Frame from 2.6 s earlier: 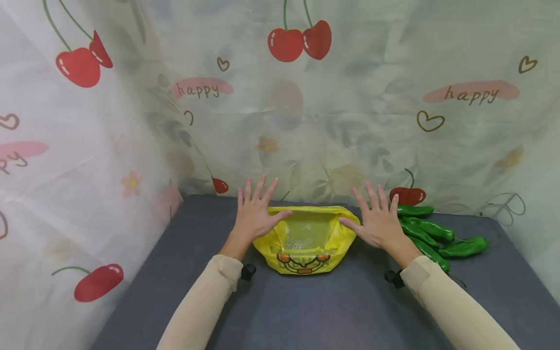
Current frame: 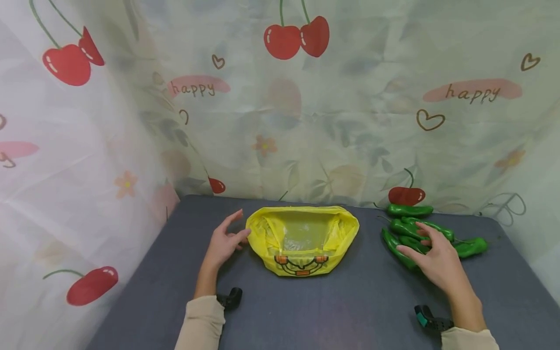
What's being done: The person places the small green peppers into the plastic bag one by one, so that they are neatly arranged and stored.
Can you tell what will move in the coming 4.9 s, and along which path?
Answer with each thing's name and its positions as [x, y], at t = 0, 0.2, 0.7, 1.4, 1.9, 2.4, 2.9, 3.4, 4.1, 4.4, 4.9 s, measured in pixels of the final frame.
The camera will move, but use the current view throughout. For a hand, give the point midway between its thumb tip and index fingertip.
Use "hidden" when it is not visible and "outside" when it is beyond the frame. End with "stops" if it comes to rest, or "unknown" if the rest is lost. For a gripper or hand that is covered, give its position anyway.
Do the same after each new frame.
slender green pepper: [396, 249] [396, 249] [396, 249] [398, 247] [399, 247] [401, 240] [396, 236] [390, 224] [372, 216] [364, 214] [351, 210]
right hand: [402, 231] [403, 233] [401, 241] [395, 246] [394, 249] [396, 242] [393, 235] [388, 226] [373, 219] [365, 215] [354, 212]

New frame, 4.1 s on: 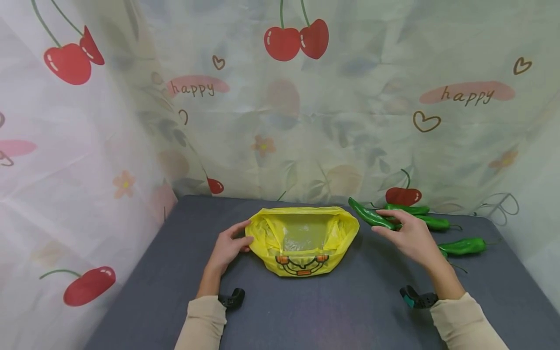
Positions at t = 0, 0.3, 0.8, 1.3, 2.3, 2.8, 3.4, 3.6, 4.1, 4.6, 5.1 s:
slender green pepper: [370, 216] [363, 213] [350, 210] [335, 209] [304, 203] [290, 208] [282, 215] [280, 217] [286, 227] [293, 232] [293, 232]
right hand: [371, 218] [363, 215] [352, 212] [340, 210] [310, 202] [296, 206] [288, 213] [286, 215] [286, 215] [284, 210] [290, 205]

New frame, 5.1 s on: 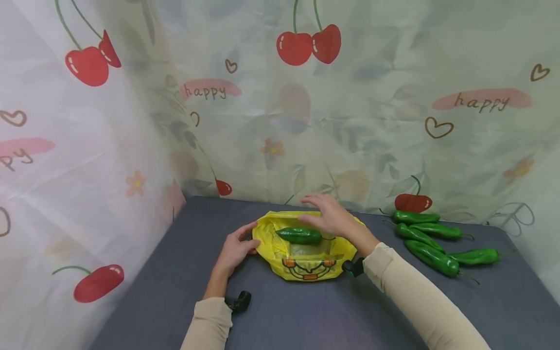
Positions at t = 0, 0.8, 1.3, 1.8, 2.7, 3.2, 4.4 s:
long green pepper: [476, 257] [476, 257] [476, 257] [476, 257] [476, 257] [476, 257] [491, 256]
right hand: [298, 208] [321, 205] unknown

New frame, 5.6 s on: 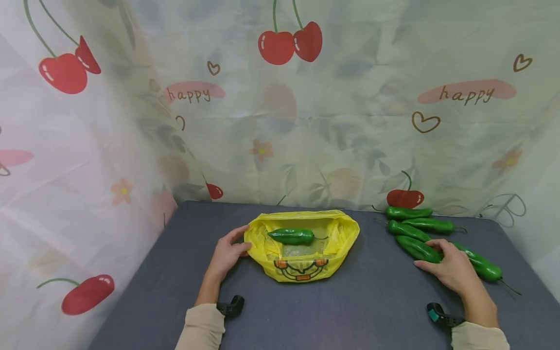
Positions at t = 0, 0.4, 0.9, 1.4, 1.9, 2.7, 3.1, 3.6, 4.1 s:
plump green pepper: [420, 250] [420, 249] [420, 245] [416, 236] [410, 230] [394, 218] [384, 213] [367, 211] [351, 212]
right hand: [415, 248] [415, 248] [413, 244] [410, 235] [403, 228] [389, 217] [380, 212] [365, 211] [351, 212]

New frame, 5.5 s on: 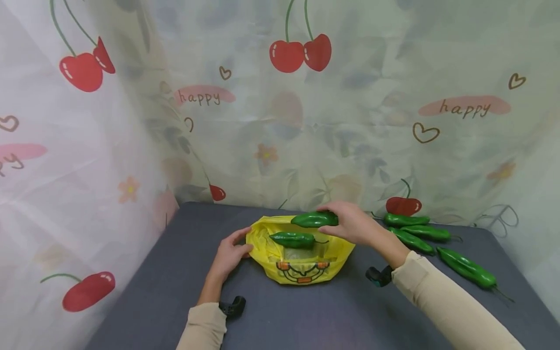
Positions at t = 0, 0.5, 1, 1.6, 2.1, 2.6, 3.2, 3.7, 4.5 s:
plump green pepper: [315, 220] [302, 223] [291, 226] [286, 235] [283, 240] [286, 251] stops
right hand: [315, 220] [303, 223] [293, 225] [287, 234] [284, 235] [281, 231] [282, 222] [291, 218] unknown

